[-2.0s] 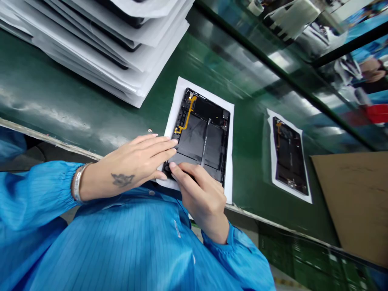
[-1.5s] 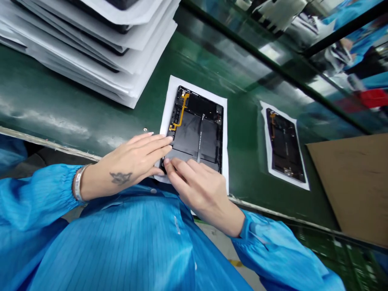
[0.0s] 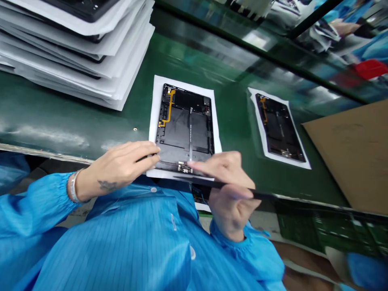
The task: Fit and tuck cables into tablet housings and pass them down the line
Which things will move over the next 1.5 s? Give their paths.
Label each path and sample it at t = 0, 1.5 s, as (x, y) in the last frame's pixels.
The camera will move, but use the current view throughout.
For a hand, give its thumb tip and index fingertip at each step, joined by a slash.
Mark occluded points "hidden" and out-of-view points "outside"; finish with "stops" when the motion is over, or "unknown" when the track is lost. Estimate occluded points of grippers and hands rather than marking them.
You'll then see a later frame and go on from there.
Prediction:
black plastic pry stick: (218, 185) (198, 168)
left hand: (150, 166)/(160, 158) (166, 181)/(167, 159)
right hand: (228, 184)/(190, 164) (175, 162)/(166, 164)

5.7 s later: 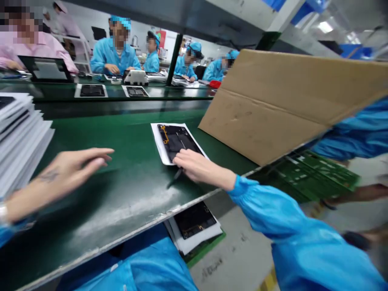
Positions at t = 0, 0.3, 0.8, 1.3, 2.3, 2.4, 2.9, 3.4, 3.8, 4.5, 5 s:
black tablet housing on white sheet: (179, 144) (149, 168) (112, 182) stops
black plastic pry stick: (176, 176) (134, 234) (90, 276) (101, 255) (94, 252) (95, 252) (95, 258) (87, 271) (88, 272) (89, 271) (88, 239)
right hand: (182, 165)/(177, 167) (134, 207)/(135, 211) (84, 245)/(81, 250) (93, 238)/(73, 224) (91, 227)/(81, 240) (91, 227)/(82, 240) (81, 237)/(76, 234) (80, 243)/(75, 238) (80, 247)/(74, 240) (81, 250)/(73, 239) (77, 257)/(76, 212)

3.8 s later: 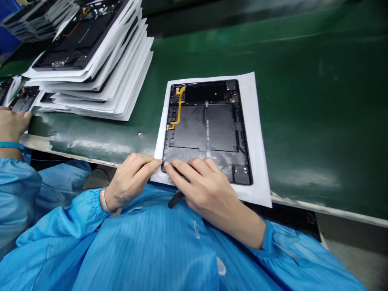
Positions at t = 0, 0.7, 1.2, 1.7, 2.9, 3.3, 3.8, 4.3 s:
black plastic pry stick: (179, 196) (179, 196) (193, 177) hidden hidden hidden (237, 215) (217, 219)
left hand: (152, 169)/(161, 163) (150, 171)/(167, 162) (148, 165)/(159, 156) (170, 171)/(178, 147) (172, 174)/(179, 147) (167, 174)/(171, 146) (159, 174)/(168, 167) (161, 174)/(171, 167)
right hand: (174, 175)/(168, 166) (174, 176)/(168, 165) (184, 187)/(179, 145) (192, 172)/(161, 161) (177, 172)/(172, 167) (199, 162)/(179, 153) (205, 198)/(191, 178) (204, 187)/(191, 177)

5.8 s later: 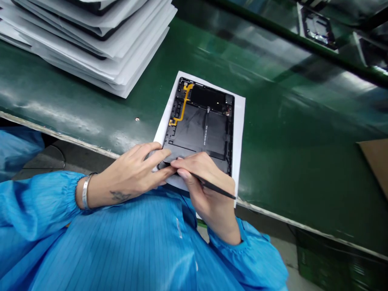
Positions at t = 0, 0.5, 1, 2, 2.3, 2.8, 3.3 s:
black tablet housing on white sheet: (199, 129) (199, 129) (199, 129) (199, 129) (205, 136) outside hidden
black plastic pry stick: (201, 180) (231, 194) (207, 220) (241, 189) (248, 188) (239, 190) (232, 195)
left hand: (165, 176)/(170, 166) (157, 174)/(169, 164) (172, 177)/(180, 165) (166, 130)/(166, 101) (190, 109)/(164, 88) unknown
right hand: (178, 169)/(170, 168) (204, 179)/(196, 177) (191, 191)/(184, 183) (218, 174)/(208, 169) (227, 174)/(214, 170) (228, 179)/(221, 174) (213, 180)/(210, 175)

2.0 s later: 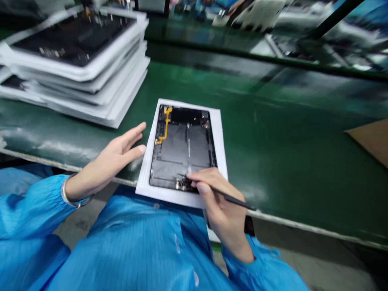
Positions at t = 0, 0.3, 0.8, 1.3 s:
black tablet housing on white sheet: (184, 148) (187, 150) (151, 69) outside
black plastic pry stick: (218, 192) (223, 190) (215, 193) (210, 198)
left hand: (148, 149)/(148, 126) (163, 131)/(147, 117) (126, 27)/(125, 34) unknown
right hand: (199, 181)/(188, 178) (204, 179)/(192, 178) (206, 184)/(197, 180) (194, 187)/(185, 182)

